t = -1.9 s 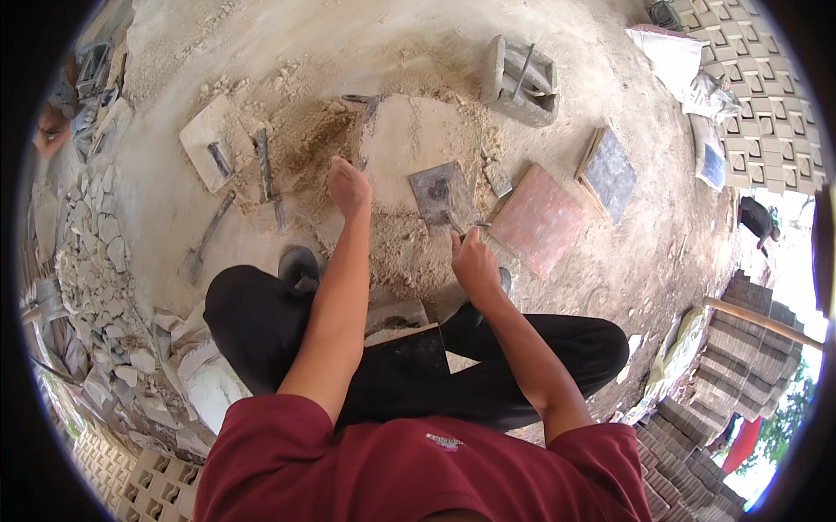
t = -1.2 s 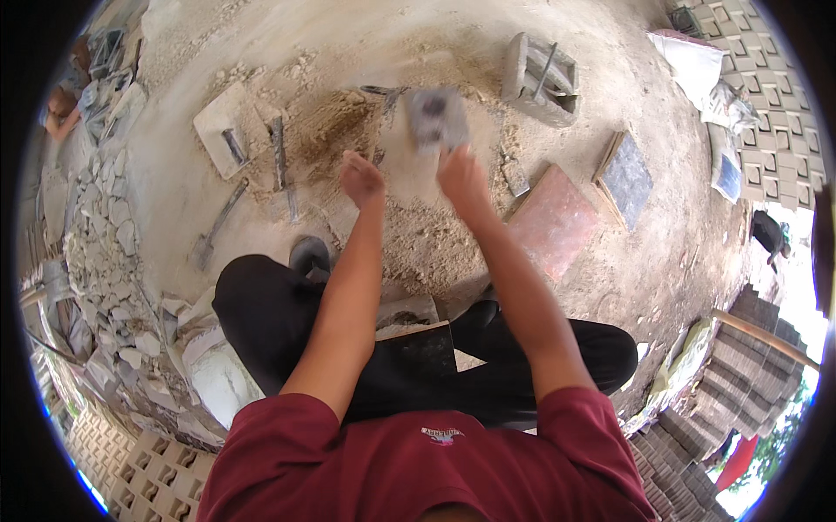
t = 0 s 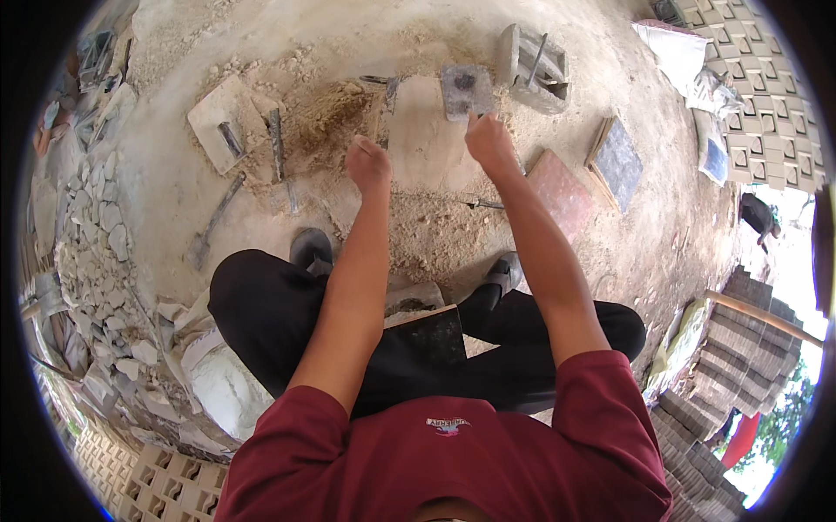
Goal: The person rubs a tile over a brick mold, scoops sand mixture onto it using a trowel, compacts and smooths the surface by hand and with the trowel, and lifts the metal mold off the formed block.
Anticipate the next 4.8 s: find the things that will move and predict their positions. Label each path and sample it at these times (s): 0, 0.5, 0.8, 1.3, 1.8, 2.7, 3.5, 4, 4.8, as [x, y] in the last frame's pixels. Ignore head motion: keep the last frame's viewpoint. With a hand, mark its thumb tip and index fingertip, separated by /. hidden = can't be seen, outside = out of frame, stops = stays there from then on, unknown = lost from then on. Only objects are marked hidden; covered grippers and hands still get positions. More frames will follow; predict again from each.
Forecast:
square metal trowel with handle: [466, 93] [479, 117] [441, 190] [428, 138] [410, 106] [498, 166] [460, 115] [479, 103] [446, 137]
left hand: [361, 136]/[371, 148] [365, 136]/[368, 144] [348, 144]/[353, 151] [347, 141]/[350, 144] [345, 139]/[359, 133] [382, 120]/[366, 117] [459, 135]/[458, 108] [474, 115]/[474, 93] [439, 158]/[447, 130]
right hand: [470, 122]/[484, 128] [483, 144]/[502, 147] [454, 228]/[468, 226] [437, 178]/[448, 166] [415, 140]/[423, 142] [498, 202]/[507, 201] [464, 153]/[464, 149] [480, 126]/[476, 132] [450, 164]/[452, 175]

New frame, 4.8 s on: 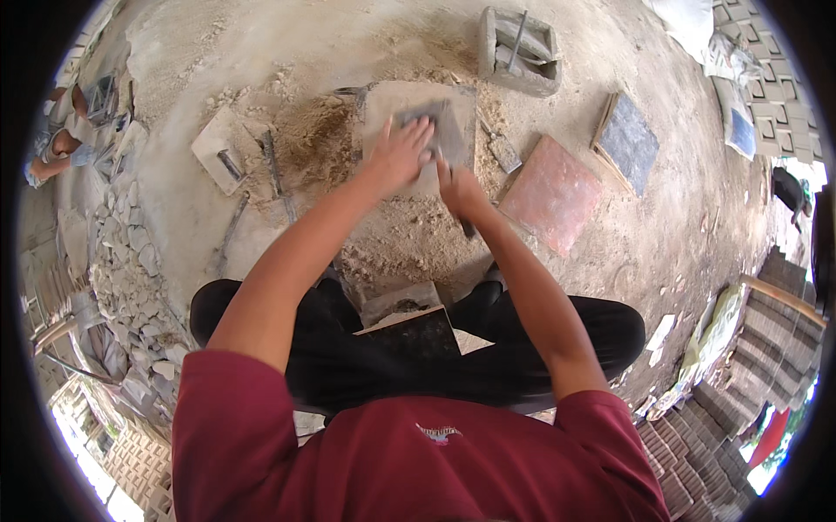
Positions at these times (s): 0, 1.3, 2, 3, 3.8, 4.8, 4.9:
square metal trowel with handle: [431, 134] [418, 144] [396, 171] [412, 140] [405, 155] [292, 152] [299, 133]
left hand: [426, 158]/[432, 127] [423, 147]/[414, 116] [396, 170]/[390, 138] [335, 141]/[320, 117] [356, 137]/[351, 130] [238, 181]/[258, 174] [240, 187]/[256, 178]
right hand: [436, 163]/[443, 172] [446, 159]/[473, 171] [415, 187]/[436, 195] [437, 164]/[451, 174] [421, 174]/[439, 180] [297, 160]/[299, 155] [306, 146]/[311, 145]

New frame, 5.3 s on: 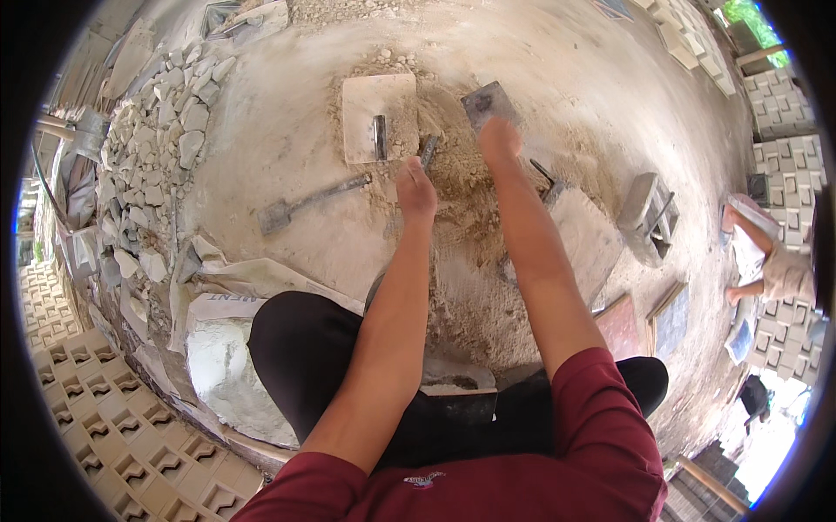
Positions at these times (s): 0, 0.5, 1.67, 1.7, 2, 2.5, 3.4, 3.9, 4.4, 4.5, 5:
square metal trowel with handle: [489, 108] [486, 121] [623, 275] [630, 280] [645, 308] [623, 303] [537, 265] [547, 227] [568, 227] [573, 223] [571, 271]
left hand: [410, 159]/[416, 159] [420, 140]/[423, 137] [553, 279]/[548, 243] [556, 282]/[553, 246] [578, 312]/[590, 284] [568, 272]/[568, 236] [538, 265]/[541, 233] [545, 232]/[550, 200] [564, 235]/[567, 203] [573, 225]/[575, 193] [571, 276]/[577, 247]
right hand: [487, 129]/[488, 132] [488, 139]/[496, 150] [634, 319]/[633, 318] [640, 324]/[638, 323] [642, 339]/[639, 346] [626, 334]/[625, 333] [551, 285]/[554, 290] [562, 254]/[561, 259] [582, 248]/[584, 261] [588, 240]/[591, 253] [581, 289]/[582, 309]

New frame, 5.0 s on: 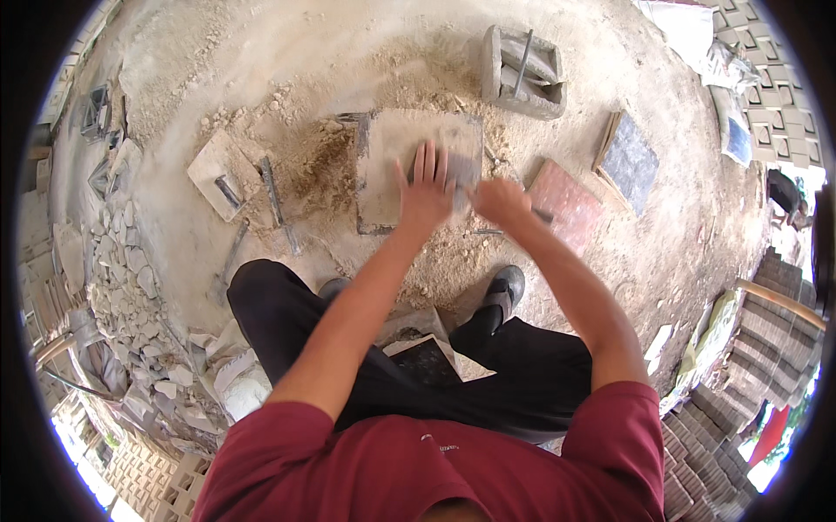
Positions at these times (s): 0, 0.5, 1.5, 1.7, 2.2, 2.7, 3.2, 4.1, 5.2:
square metal trowel with handle: [448, 176] [459, 203] [397, 194] [391, 125] [408, 199] [434, 207] [461, 128] [469, 179] [398, 196]
left hand: [453, 180]/[441, 149] [463, 210]/[458, 177] [394, 197]/[386, 167] [390, 127]/[384, 100] [411, 201]/[406, 169] [435, 203]/[433, 172] [466, 126]/[468, 95] [475, 180]/[484, 150] [395, 189]/[391, 158]
right hand: [466, 188]/[488, 204] [475, 223]/[492, 233] [418, 210]/[424, 215] [412, 137]/[419, 138] [429, 213]/[441, 221] [441, 230]/[455, 239] [478, 146]/[484, 155] [471, 207]/[480, 214] [408, 213]/[418, 220]

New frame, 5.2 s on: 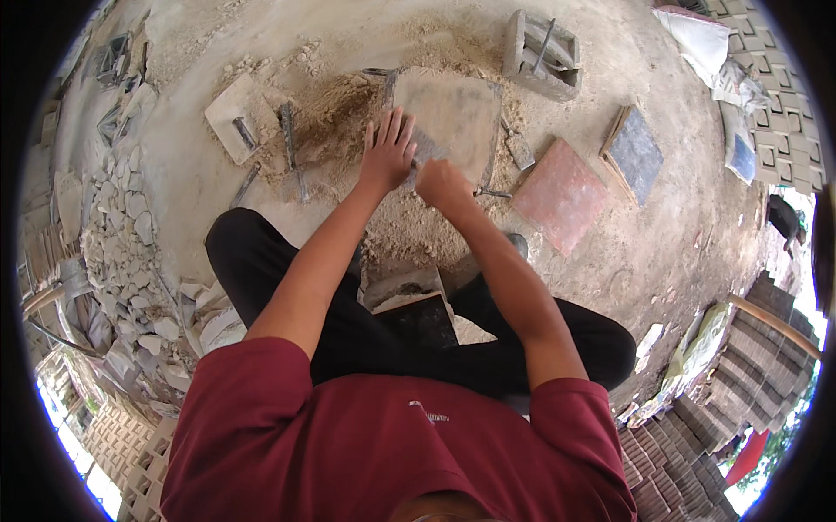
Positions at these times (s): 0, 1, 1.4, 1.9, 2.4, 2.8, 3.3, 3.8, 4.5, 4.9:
square metal trowel with handle: [415, 151] [422, 100] [420, 148] [476, 86] [473, 145] [441, 167] [435, 169] [461, 163] [434, 85] [422, 84]
left hand: [413, 144]/[413, 115] [365, 127]/[373, 123] [363, 129]/[369, 124] [369, 125]/[370, 124] [373, 125]/[374, 128] [372, 122]/[372, 125] [369, 125]/[370, 128] [365, 127]/[367, 132] [368, 129]/[368, 129] [373, 125]/[377, 123]
right hand: [423, 167]/[431, 177] [439, 118]/[453, 129] [435, 175]/[454, 184] [493, 100]/[503, 112] [494, 173]/[508, 189] [469, 184]/[486, 196] [453, 199]/[463, 216] [475, 187]/[484, 202] [452, 104]/[458, 110] [435, 107]/[439, 111]

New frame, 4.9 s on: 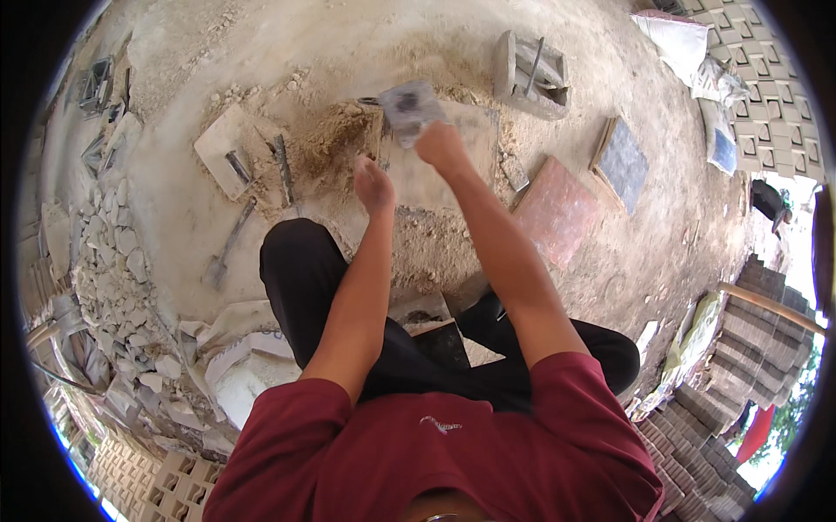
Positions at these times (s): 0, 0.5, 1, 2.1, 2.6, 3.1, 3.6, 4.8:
square metal trowel with handle: [411, 112] [395, 166] [399, 192] [417, 167] [420, 174] [428, 189] [429, 194] [457, 144]
left hand: [366, 159]/[368, 155] [311, 170]/[328, 155] [308, 162]/[336, 152] [377, 157]/[371, 154] [321, 157]/[340, 143] [371, 152]/[372, 146] [430, 191]/[421, 161] [460, 136]/[450, 105]
right hand: [425, 136]/[429, 138] [413, 189]/[418, 197] [416, 219]/[424, 227] [445, 195]/[450, 201] [437, 200]/[442, 205] [438, 215]/[454, 218] [446, 205]/[466, 211] [475, 154]/[492, 162]

